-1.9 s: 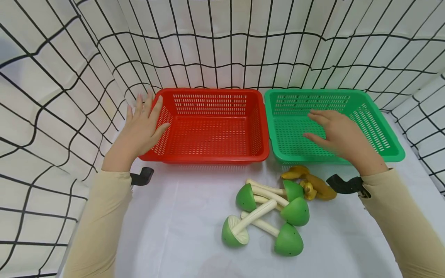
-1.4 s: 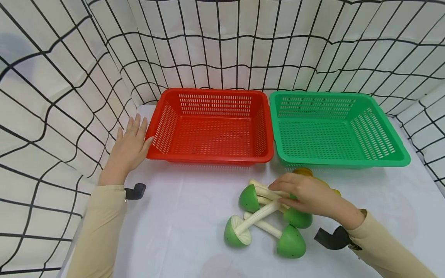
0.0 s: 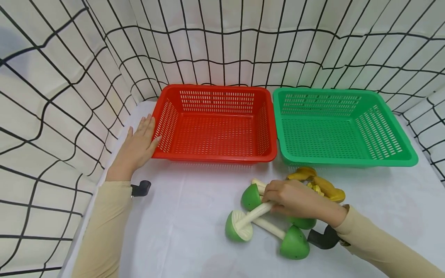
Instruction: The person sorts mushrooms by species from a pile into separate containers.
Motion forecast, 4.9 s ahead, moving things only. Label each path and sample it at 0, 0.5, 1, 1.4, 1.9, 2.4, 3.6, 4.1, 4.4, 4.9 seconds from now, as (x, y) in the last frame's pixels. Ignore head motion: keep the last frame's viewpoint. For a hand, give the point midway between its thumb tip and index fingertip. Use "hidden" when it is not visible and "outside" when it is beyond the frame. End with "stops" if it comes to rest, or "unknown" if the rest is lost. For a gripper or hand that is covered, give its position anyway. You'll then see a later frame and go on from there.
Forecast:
green-capped toy mushroom: (245, 221) (240, 211) (237, 196) (234, 181) (233, 163) (229, 149) (221, 137) (220, 142) (221, 145) (222, 145)
right hand: (259, 206) (258, 198) (258, 187) (257, 175) (255, 162) (250, 149) (236, 138) (232, 142) stops

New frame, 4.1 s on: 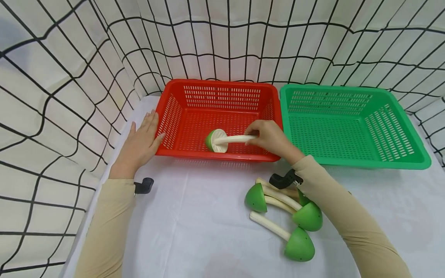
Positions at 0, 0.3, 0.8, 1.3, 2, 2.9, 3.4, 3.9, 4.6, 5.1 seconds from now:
right hand: (237, 140) (236, 142) (237, 143) (236, 142) (250, 146) (283, 179) (304, 197) (312, 207) (305, 210) (299, 211)

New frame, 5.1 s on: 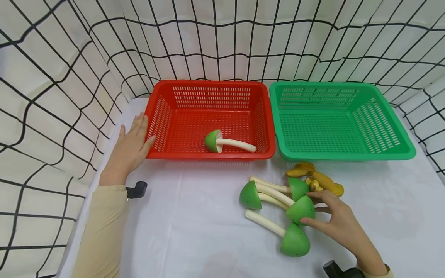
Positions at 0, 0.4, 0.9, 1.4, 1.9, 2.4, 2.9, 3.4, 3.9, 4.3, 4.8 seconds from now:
green-capped toy mushroom: (294, 205) (296, 205) (301, 202) (303, 196) (298, 181) (290, 170) (282, 161) (271, 143) (251, 135) (239, 134) (232, 137)
right hand: (293, 207) (296, 208) (301, 205) (304, 198) (300, 184) (292, 172) (284, 164) (274, 145) (252, 136) (239, 133) (231, 135)

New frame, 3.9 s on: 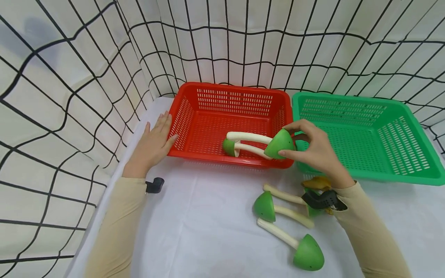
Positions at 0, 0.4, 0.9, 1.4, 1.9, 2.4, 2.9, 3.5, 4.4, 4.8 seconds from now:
green-capped toy mushroom: (273, 142) (260, 139) (252, 142) (248, 142) (249, 149) (251, 153) stops
right hand: (273, 143) (260, 138) (252, 140) (246, 141) (246, 140) (250, 140) (259, 144) (286, 162) (308, 199) (306, 203)

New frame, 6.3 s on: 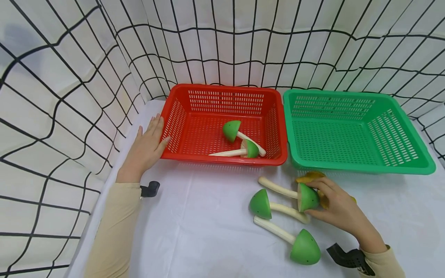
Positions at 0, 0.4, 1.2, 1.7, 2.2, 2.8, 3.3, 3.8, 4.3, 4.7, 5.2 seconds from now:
green-capped toy mushroom: (300, 196) (301, 196) (299, 191) (298, 188) (295, 182) (291, 178) (290, 173) (285, 164) (279, 156) (274, 151) (268, 146)
right hand: (296, 198) (298, 198) (297, 193) (297, 189) (293, 184) (288, 182) (290, 177) (283, 168) (278, 160) (272, 154) (265, 149)

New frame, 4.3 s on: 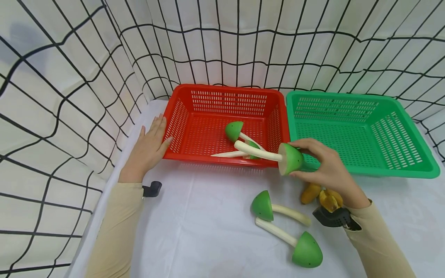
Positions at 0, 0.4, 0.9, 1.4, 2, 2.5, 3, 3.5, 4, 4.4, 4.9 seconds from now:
green-capped toy mushroom: (282, 158) (277, 152) (271, 147) (265, 143) (262, 141) (259, 139) (259, 139) (259, 139) (257, 134) (260, 127) (260, 127)
right hand: (280, 161) (274, 156) (268, 150) (261, 145) (257, 143) (255, 140) (254, 139) (254, 139) (258, 138) (262, 141) (278, 165)

